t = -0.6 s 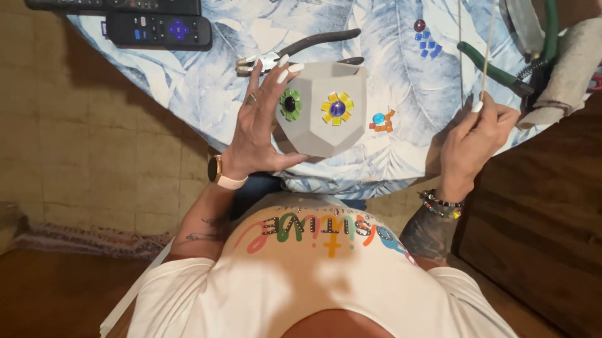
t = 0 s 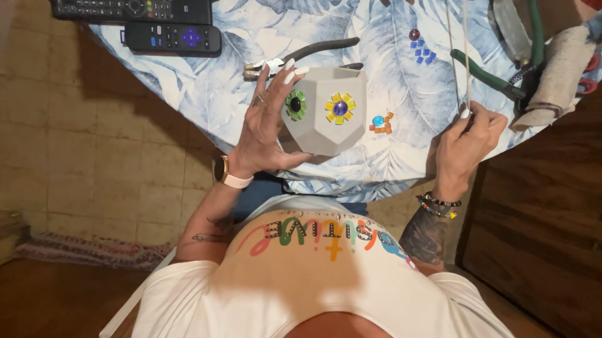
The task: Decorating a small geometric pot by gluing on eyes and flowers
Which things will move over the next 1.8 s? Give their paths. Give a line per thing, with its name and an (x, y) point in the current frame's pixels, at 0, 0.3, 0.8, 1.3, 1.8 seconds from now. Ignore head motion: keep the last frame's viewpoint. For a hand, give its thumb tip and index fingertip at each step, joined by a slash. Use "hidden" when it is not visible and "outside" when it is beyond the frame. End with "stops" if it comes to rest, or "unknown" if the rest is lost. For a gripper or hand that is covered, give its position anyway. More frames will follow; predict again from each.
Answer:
gray geometric pot with flowers: (325, 111) (325, 109) (333, 118) (358, 120) (362, 110)
thin wooden stick: (467, 54) (446, 61) stops
left hand: (321, 146)/(293, 79) (322, 148)/(291, 81) (328, 160)/(302, 93) (349, 186)/(291, 133) (336, 179)/(299, 133)
right hand: (469, 119)/(472, 101) (419, 123)/(437, 99) (330, 159)/(368, 101) (361, 172)/(384, 114) (364, 165)/(386, 113)

